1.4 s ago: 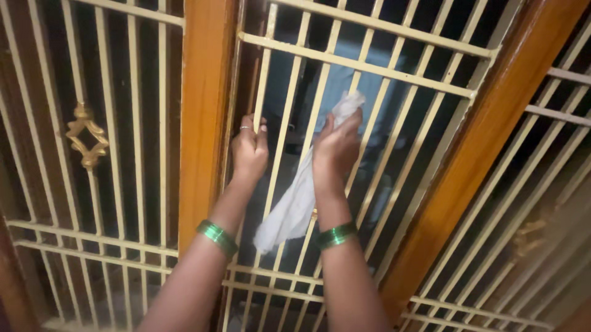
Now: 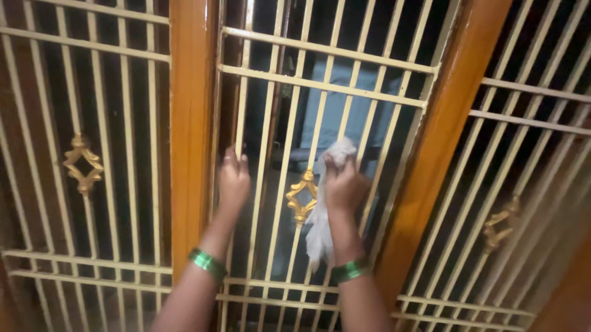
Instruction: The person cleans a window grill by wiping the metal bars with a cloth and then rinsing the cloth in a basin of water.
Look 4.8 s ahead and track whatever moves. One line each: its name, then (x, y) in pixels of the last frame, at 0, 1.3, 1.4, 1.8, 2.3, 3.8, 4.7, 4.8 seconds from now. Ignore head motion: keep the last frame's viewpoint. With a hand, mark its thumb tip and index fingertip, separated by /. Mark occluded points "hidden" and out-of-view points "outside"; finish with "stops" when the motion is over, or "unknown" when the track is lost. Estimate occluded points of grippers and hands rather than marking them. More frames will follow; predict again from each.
white cloth: (325, 198) (318, 214) (316, 232) (318, 223) (314, 261) (315, 240) (311, 253) (315, 232)
left hand: (245, 158)/(238, 145) (253, 262)/(245, 256) (253, 263)/(245, 258) (255, 263)/(246, 261) (255, 261)/(246, 258) (254, 263)/(245, 264) (255, 269)/(245, 262) (254, 269)/(245, 263)
right hand: (324, 156)/(340, 160) (315, 226)/(328, 203) (309, 248)/(321, 227) (318, 234)/(325, 211) (313, 269)/(325, 249) (325, 244)/(325, 219) (324, 257)/(323, 234) (327, 233)/(327, 207)

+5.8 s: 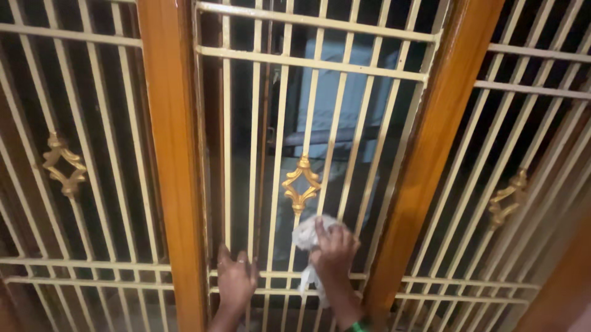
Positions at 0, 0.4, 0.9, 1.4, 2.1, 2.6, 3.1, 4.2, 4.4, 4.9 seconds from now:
white cloth: (309, 240) (327, 207) (319, 228) (310, 196) (306, 242) (317, 189) (299, 264) (312, 269) (305, 275) (305, 279)
left hand: (253, 259)/(243, 253) (252, 263)/(243, 253) (251, 263)/(241, 252) (247, 262)/(239, 251) (251, 258)/(245, 250) (245, 263)/(239, 259) (249, 265)/(246, 260) (263, 271)/(262, 257) (264, 268)/(261, 258) (261, 266)/(254, 264)
right hand: (321, 244)/(319, 221) (335, 171)/(331, 143) (323, 210)/(323, 181) (321, 160)/(315, 132) (314, 236)/(318, 233) (335, 128)/(341, 131) (315, 248)/(317, 247) (312, 278)/(326, 258) (304, 285)/(312, 265) (302, 286)/(318, 264)

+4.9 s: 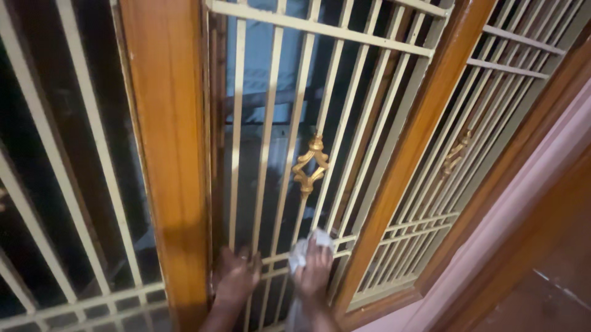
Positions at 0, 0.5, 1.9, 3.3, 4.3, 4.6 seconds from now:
white cloth: (303, 255) (296, 265) (314, 244) (301, 280) (294, 290) (251, 324)
left hand: (257, 254)/(247, 254) (257, 255)/(249, 250) (254, 255)/(245, 253) (255, 256)/(245, 251) outside/(241, 324) outside
right hand: (300, 263)/(314, 238) (294, 266)/(309, 241) (325, 210)/(325, 207) (322, 257)/(316, 251) (294, 273)/(284, 263) (278, 297)/(266, 282)

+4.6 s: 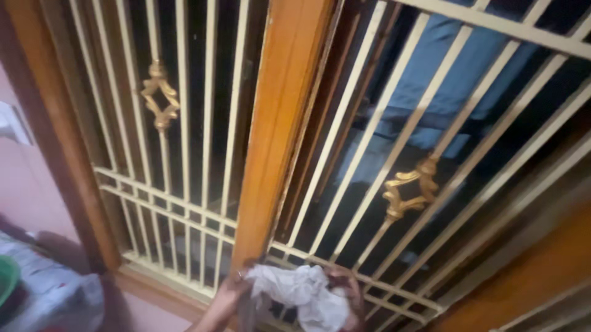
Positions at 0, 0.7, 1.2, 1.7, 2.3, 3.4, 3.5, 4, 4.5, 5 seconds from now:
white cloth: (297, 293) (198, 283) (129, 294) (72, 290) outside outside outside outside outside outside
left hand: (251, 283)/(256, 276) (198, 273)/(203, 260) (95, 282)/(96, 270) (2, 274)/(10, 262) outside outside outside outside outside outside
right hand: (329, 289)/(325, 269) (207, 304)/(218, 270) (175, 276)/(176, 267) (161, 266)/(161, 260) (44, 264)/(44, 249) (0, 320)/(8, 318) (6, 317)/(13, 314) outside/(6, 314) outside outside

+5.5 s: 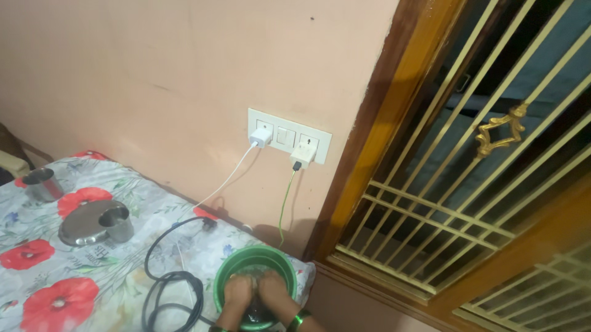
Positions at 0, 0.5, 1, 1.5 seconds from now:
white cloth: (255, 288) (257, 274) (260, 264) (249, 289)
left hand: (248, 283)/(248, 284) (245, 245)/(245, 237) (253, 261)/(252, 252) (245, 299)/(246, 292)
right hand: (259, 293)/(260, 287) (266, 250)/(270, 246) (265, 269)/(267, 264) (245, 304)/(245, 297)

